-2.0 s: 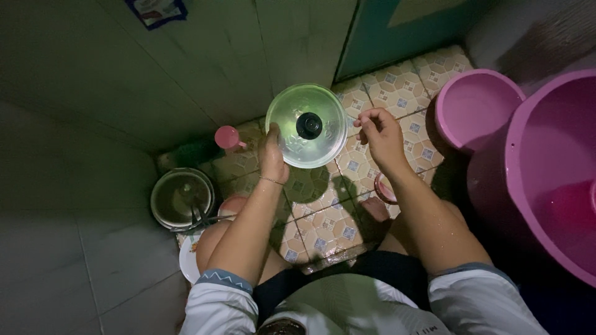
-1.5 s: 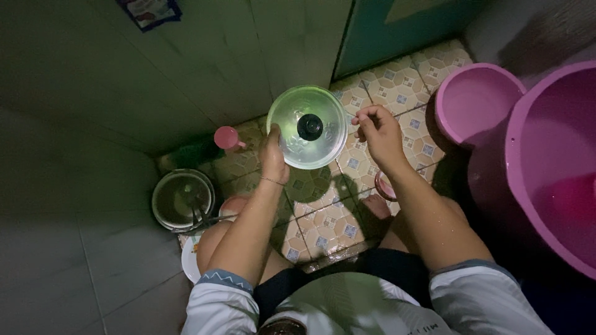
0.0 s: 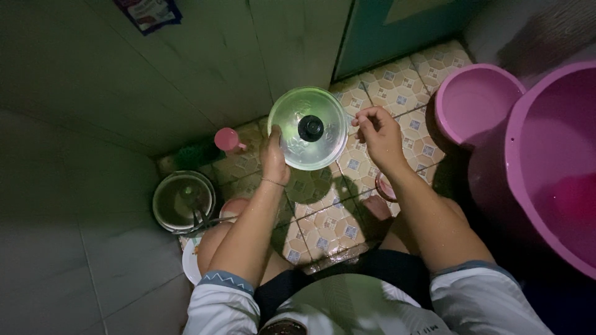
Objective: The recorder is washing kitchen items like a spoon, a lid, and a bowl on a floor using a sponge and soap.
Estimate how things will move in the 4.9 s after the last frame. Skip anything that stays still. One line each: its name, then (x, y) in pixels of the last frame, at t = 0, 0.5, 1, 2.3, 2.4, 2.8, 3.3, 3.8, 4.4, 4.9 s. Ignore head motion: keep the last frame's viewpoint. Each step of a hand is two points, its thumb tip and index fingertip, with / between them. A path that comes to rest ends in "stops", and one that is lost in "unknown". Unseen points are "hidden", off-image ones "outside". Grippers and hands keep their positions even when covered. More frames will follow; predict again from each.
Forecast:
metal pot lid with black knob: (308, 128) (307, 129) (308, 129) (308, 129) (308, 128) (304, 126) (299, 121) (292, 119) (278, 139) (280, 137)
left hand: (274, 127)/(283, 124) (274, 127)/(284, 124) (273, 127)/(284, 124) (275, 127)/(284, 124) (274, 127)/(284, 124) (270, 127)/(281, 122) (266, 127)/(277, 125) (257, 128)/(269, 128) (249, 143)/(257, 138) (253, 138)/(261, 134)
right hand: (361, 117)/(359, 116) (361, 117)/(358, 116) (361, 117)/(359, 116) (363, 116)/(359, 115) (363, 116)/(359, 114) (364, 115)/(360, 115) (363, 113)/(363, 117) (384, 117)/(391, 105) (400, 184)/(402, 181) (390, 197)/(386, 190)

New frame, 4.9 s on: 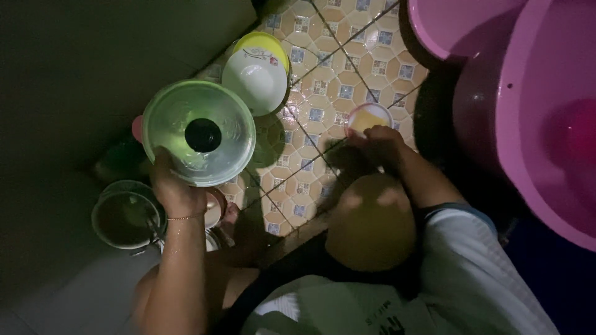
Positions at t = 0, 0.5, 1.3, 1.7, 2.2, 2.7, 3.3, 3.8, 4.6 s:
metal pot lid with black knob: (198, 133) (176, 138) (247, 141) (286, 124) (309, 114) (285, 133) (259, 149) (243, 156) (264, 166)
left hand: (160, 150)/(173, 136) (141, 160)/(154, 140) (198, 158)/(217, 145) (247, 118)/(266, 118) (240, 125)/(252, 110) (241, 152)/(235, 137) (222, 151)/(219, 133) (220, 157)/(233, 145) (227, 169)/(238, 154)
right hand: (362, 144)/(357, 137) (371, 132)/(379, 130) (335, 106)/(327, 86) (312, 118)/(308, 111) (326, 110)/(313, 100) (319, 110)/(321, 106) (273, 130)/(272, 127) (264, 199)/(253, 180) (291, 131)/(288, 125)

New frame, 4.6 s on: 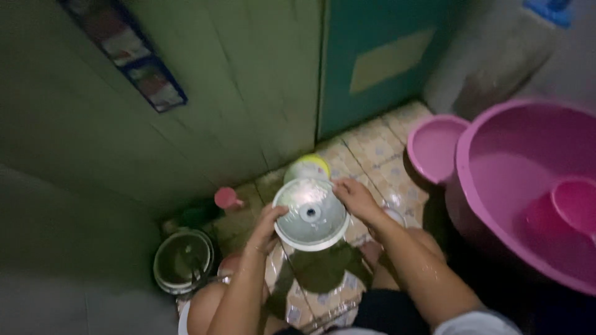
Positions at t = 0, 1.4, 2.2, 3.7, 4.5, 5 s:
metal pot lid with black knob: (310, 213) (319, 210) (354, 157) (329, 175) (317, 189) (318, 190)
left hand: (285, 208)/(293, 203) (283, 214)/(293, 208) (272, 206)/(274, 196) (278, 204)/(282, 199) (275, 204)/(279, 200) (273, 206)/(276, 199)
right hand: (334, 189)/(331, 188) (343, 200)/(343, 199) (377, 144)/(376, 143) (346, 168)/(348, 163) (331, 178)/(333, 176) (330, 180)/(333, 177)

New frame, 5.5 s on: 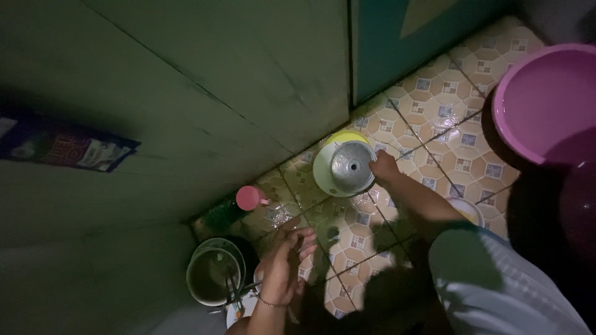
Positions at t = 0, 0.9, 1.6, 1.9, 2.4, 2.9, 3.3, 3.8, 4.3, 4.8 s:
metal ladle: (225, 282) (225, 282) (225, 282) (225, 282) (225, 282) (225, 282) (226, 278) (228, 272) (229, 267) (224, 264)
left hand: (293, 236)/(298, 220) (290, 239)/(296, 223) (296, 241)/(300, 228) (275, 260)/(273, 240) (202, 319)/(195, 308) (241, 302)/(244, 297) (247, 284)/(238, 284) (243, 276)/(242, 276) (246, 281)/(243, 278) (242, 275)/(232, 280)
right hand: (370, 162)/(375, 156) (371, 149)/(383, 136) (359, 222)/(349, 210) (382, 251)/(372, 237) (371, 237)/(367, 229) (396, 224)/(392, 218) (405, 231)/(403, 225) (415, 245)/(412, 236) (409, 259)/(406, 249) (406, 263)/(402, 251)

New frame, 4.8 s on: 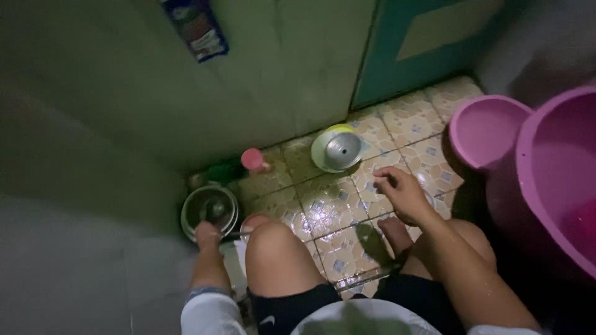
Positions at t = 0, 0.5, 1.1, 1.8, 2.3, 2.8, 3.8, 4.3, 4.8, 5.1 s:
metal ladle: (209, 212) (195, 221) (231, 153) (345, 166) (366, 158) (361, 154) (329, 173) (326, 176) (317, 180) (299, 176)
metal spoon: hidden hidden (234, 172) (342, 175) (326, 175) (316, 177) (331, 183) (329, 182) (325, 181) (310, 183)
left hand: (224, 224)/(211, 229) (202, 228)/(200, 234) (235, 180)/(237, 176) (343, 189)/(342, 187) (328, 190)/(329, 187) (319, 188)/(322, 184) (332, 184)/(337, 187) (327, 180)/(337, 185) (322, 182)/(330, 187) (301, 172)/(314, 176)
right hand: (379, 180)/(377, 176) (379, 181)/(376, 176) (363, 188)/(360, 184) (344, 183)/(342, 185) (363, 171)/(362, 172) (365, 167)/(363, 165) (337, 190)/(334, 192) (336, 194)/(332, 185) (332, 196)/(333, 191) (326, 203)/(329, 199)

